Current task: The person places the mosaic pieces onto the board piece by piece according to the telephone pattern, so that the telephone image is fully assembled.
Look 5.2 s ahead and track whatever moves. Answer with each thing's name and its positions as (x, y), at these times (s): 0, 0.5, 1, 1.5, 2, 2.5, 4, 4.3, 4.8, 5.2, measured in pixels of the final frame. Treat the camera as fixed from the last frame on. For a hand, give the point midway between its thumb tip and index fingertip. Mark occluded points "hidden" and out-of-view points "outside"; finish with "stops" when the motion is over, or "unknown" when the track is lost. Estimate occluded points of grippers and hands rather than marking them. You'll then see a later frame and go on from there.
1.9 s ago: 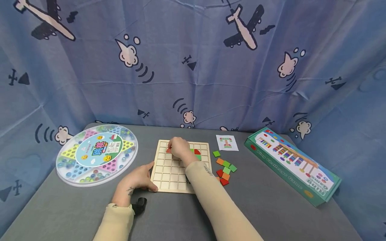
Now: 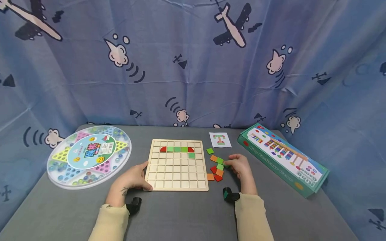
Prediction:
green square tile: (227, 167) (227, 165) (220, 153) (184, 139) (165, 149) (164, 154) stops
right hand: (233, 160) (233, 166) (227, 154) (190, 140) (172, 149) (171, 153) (204, 146) (220, 148) (227, 160) (219, 173)

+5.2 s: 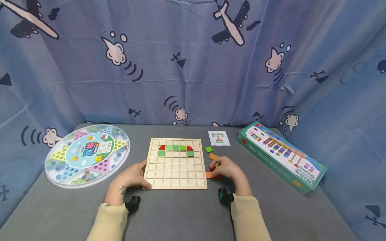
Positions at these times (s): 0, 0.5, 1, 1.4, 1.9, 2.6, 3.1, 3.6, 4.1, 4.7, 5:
orange square tile: (209, 175) (209, 175) (210, 171) (208, 156) (190, 139) (176, 149) (176, 153) stops
right hand: (217, 171) (216, 175) (219, 173) (214, 158) (197, 140) (183, 148) (183, 153) (183, 152) (201, 142) (218, 153) (218, 157)

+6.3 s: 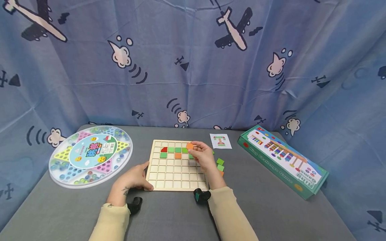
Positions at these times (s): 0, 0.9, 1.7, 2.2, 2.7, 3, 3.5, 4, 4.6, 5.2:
orange square tile: (189, 146) (179, 162) stops
orange square tile: (221, 173) (221, 173) (221, 173) (221, 173) (221, 173) (221, 173) (221, 173) (219, 173) (222, 168) (204, 154)
right hand: (196, 146) (185, 160) (185, 162) (189, 155) (216, 153) (227, 159) (228, 171) (228, 176) (229, 168) (211, 153)

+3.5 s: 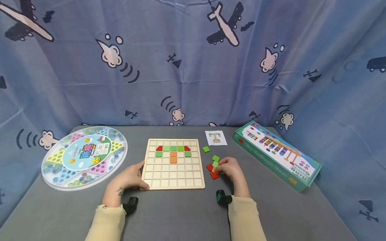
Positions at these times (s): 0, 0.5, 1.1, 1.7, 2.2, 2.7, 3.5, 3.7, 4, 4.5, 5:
orange square tile: (215, 170) (215, 170) (217, 164) (199, 152) (186, 153) (175, 162) (173, 166) stops
right hand: (224, 168) (224, 172) (224, 164) (206, 151) (192, 152) (182, 162) (182, 166) (181, 166) (182, 164) (200, 153) (217, 162)

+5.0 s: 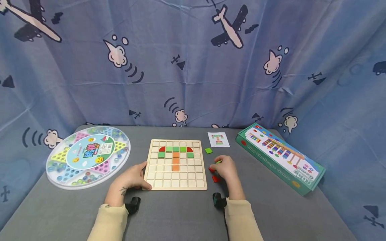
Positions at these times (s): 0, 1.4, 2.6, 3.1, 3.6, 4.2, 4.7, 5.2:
red quarter-circle tile: (211, 169) (201, 160) (182, 168) stops
right hand: (219, 164) (204, 156) (190, 166) (189, 166) (200, 161) (222, 171) (223, 179) (223, 180)

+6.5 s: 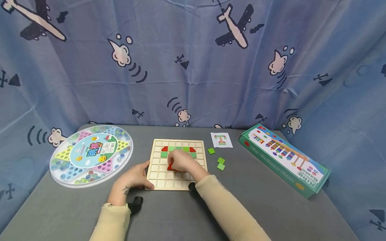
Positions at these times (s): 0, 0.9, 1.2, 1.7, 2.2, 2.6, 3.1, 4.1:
light green square tile: (221, 167) (221, 167) (221, 167) (221, 167) (220, 166) (219, 167) (212, 156) (189, 174)
right hand: (179, 166) (179, 162) (197, 151) (227, 158) (227, 167) (227, 170) (219, 159) (195, 173)

